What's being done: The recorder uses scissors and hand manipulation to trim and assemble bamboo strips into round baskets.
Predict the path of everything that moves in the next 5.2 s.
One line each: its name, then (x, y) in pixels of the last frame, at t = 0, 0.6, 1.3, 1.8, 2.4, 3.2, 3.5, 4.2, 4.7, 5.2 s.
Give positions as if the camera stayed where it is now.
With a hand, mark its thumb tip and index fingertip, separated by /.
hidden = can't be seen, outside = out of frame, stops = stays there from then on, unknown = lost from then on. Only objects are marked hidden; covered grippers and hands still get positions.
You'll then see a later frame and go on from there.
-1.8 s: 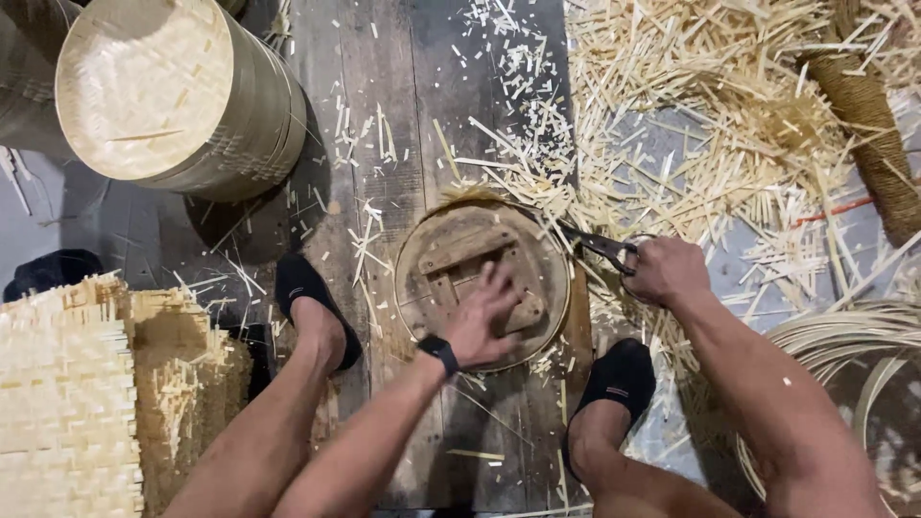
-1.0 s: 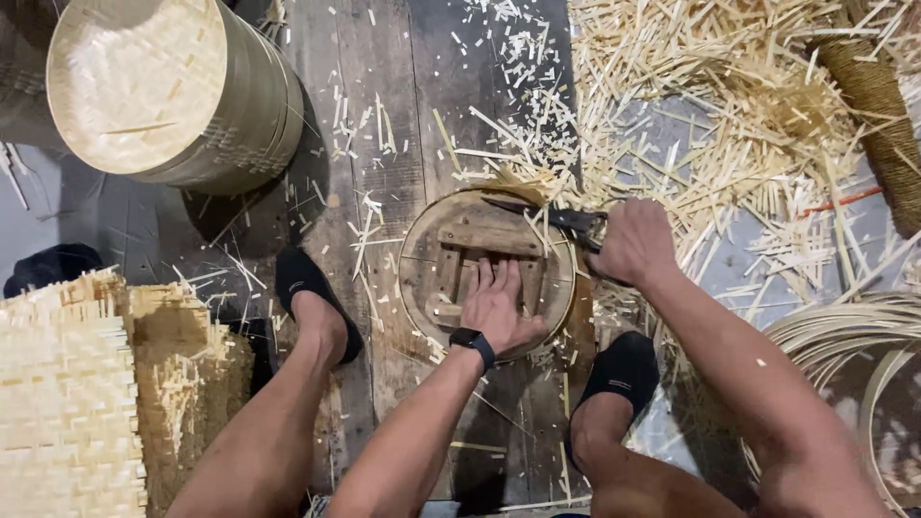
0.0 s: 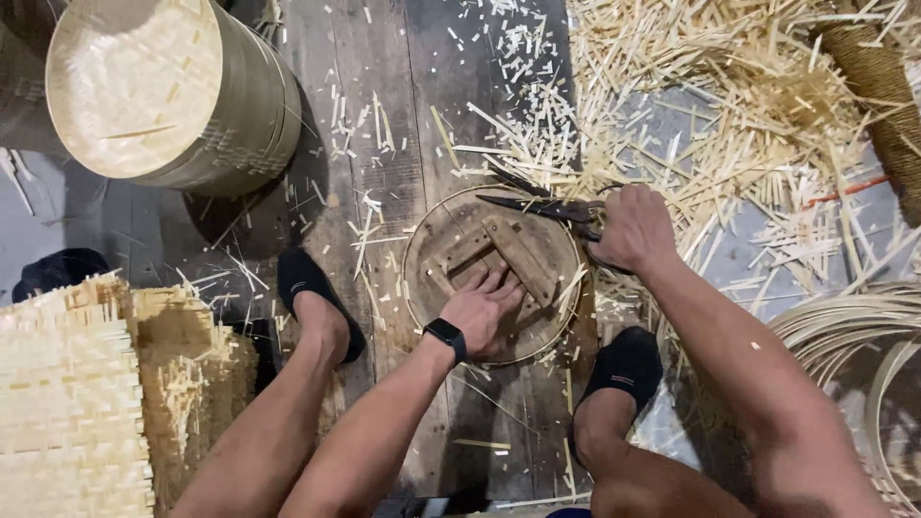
black scissors: (561, 210) (607, 259) (678, 220) (667, 224) stops
round wooden mold: (492, 273) (494, 273) (513, 280) (518, 278) (495, 287) (492, 261) (486, 262) (584, 314) (453, 249) (453, 249)
shallow round bamboo basket: (492, 276) (494, 276) (510, 282) (513, 282) (495, 287) (492, 260) (486, 263) (391, 215) (446, 247) (471, 225)
left hand: (494, 347)/(518, 289) (533, 325)/(523, 295) (519, 183)/(515, 184) (532, 194)/(522, 192) (421, 249)/(411, 247) (463, 338)/(458, 336) (453, 324)/(437, 313) (303, 213)/(319, 234) (362, 181)/(361, 200) (540, 312)/(541, 276)
right hand: (601, 241)/(627, 219) (618, 291)/(658, 284) (634, 274)/(665, 252) (587, 282)/(594, 290) (572, 313)/(580, 302) (573, 291)/(579, 295) (559, 272)/(588, 250) (643, 269)/(609, 248) (590, 295)/(564, 303) (580, 324)/(587, 332)

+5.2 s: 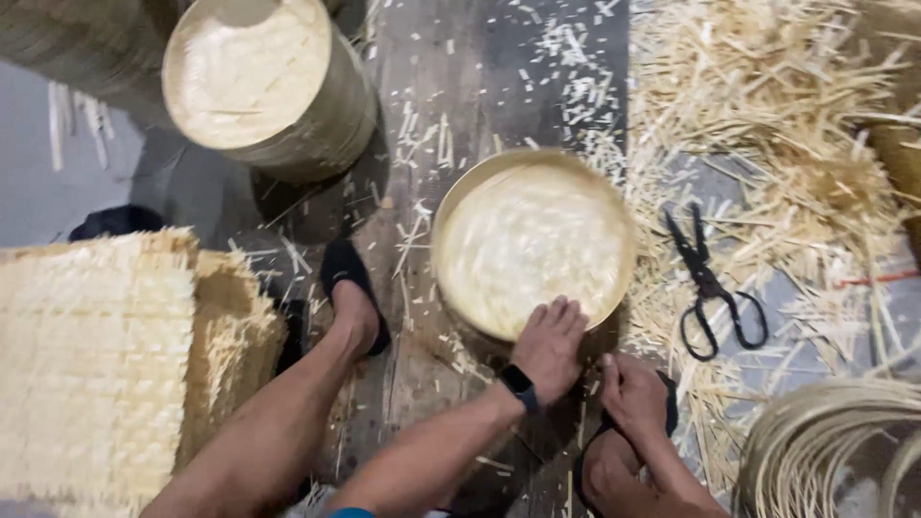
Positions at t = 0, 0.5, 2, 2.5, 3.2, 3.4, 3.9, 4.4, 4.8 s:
shallow round bamboo basket: (532, 245) (225, 33) outside stops
square woven bamboo mat: (86, 374) (86, 374) (86, 374) (53, 338) (535, 266) (530, 268) (572, 259) (532, 273) (497, 270)
left hand: (570, 342)/(577, 308) (278, 135)/(293, 119) (374, 191)/(353, 108) (384, 271)/(397, 201) (496, 290)/(477, 281) (449, 267)/(425, 264) (508, 320)/(507, 312) (447, 279)/(430, 267) (430, 279)/(402, 264)
right hand: (606, 360)/(610, 369) (607, 366)/(614, 378) (599, 356)/(614, 367) (597, 354)/(612, 364) (617, 287)/(620, 282) (614, 283)/(628, 271) (531, 322)/(542, 289) (529, 324)/(533, 278) (876, 429)/outside

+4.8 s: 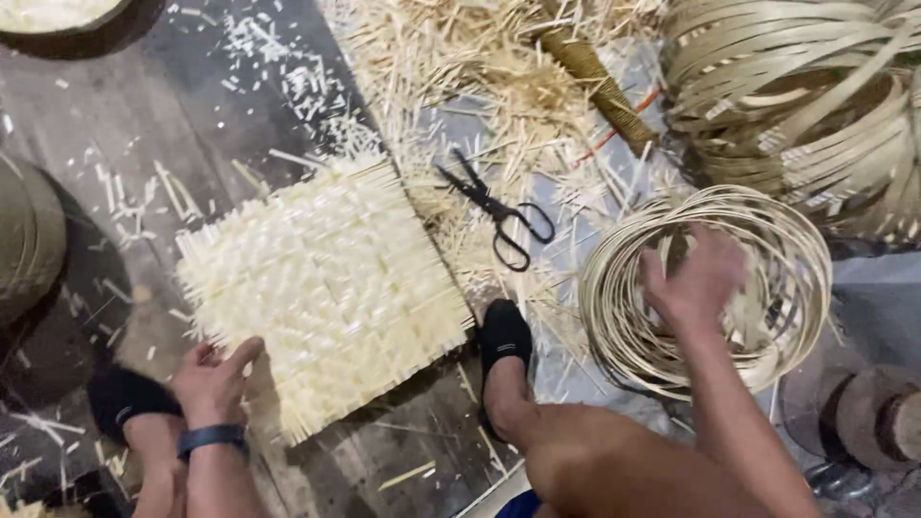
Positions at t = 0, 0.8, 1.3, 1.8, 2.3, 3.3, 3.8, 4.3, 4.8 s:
bamboo strip hoop: hidden (725, 224) (418, 183) (444, 380) (452, 355) (333, 271) (348, 292) (351, 286) (370, 293)
left hand: (255, 342)/(216, 344) (255, 333)/(160, 328) (419, 225)/(430, 182) (261, 251)/(357, 317) (203, 256)/(273, 326) (157, 288)/(191, 296) (258, 337)/(251, 338) (264, 335)/(257, 327) (284, 337)/(279, 328)
right hand: (639, 259)/(683, 236) (852, 211)/(850, 216) (476, 291)/(486, 258) (346, 323)/(369, 268) (298, 277)/(341, 261) (414, 167)/(405, 184) (422, 239)/(422, 221) (419, 235)/(426, 223) (437, 240)/(442, 234)

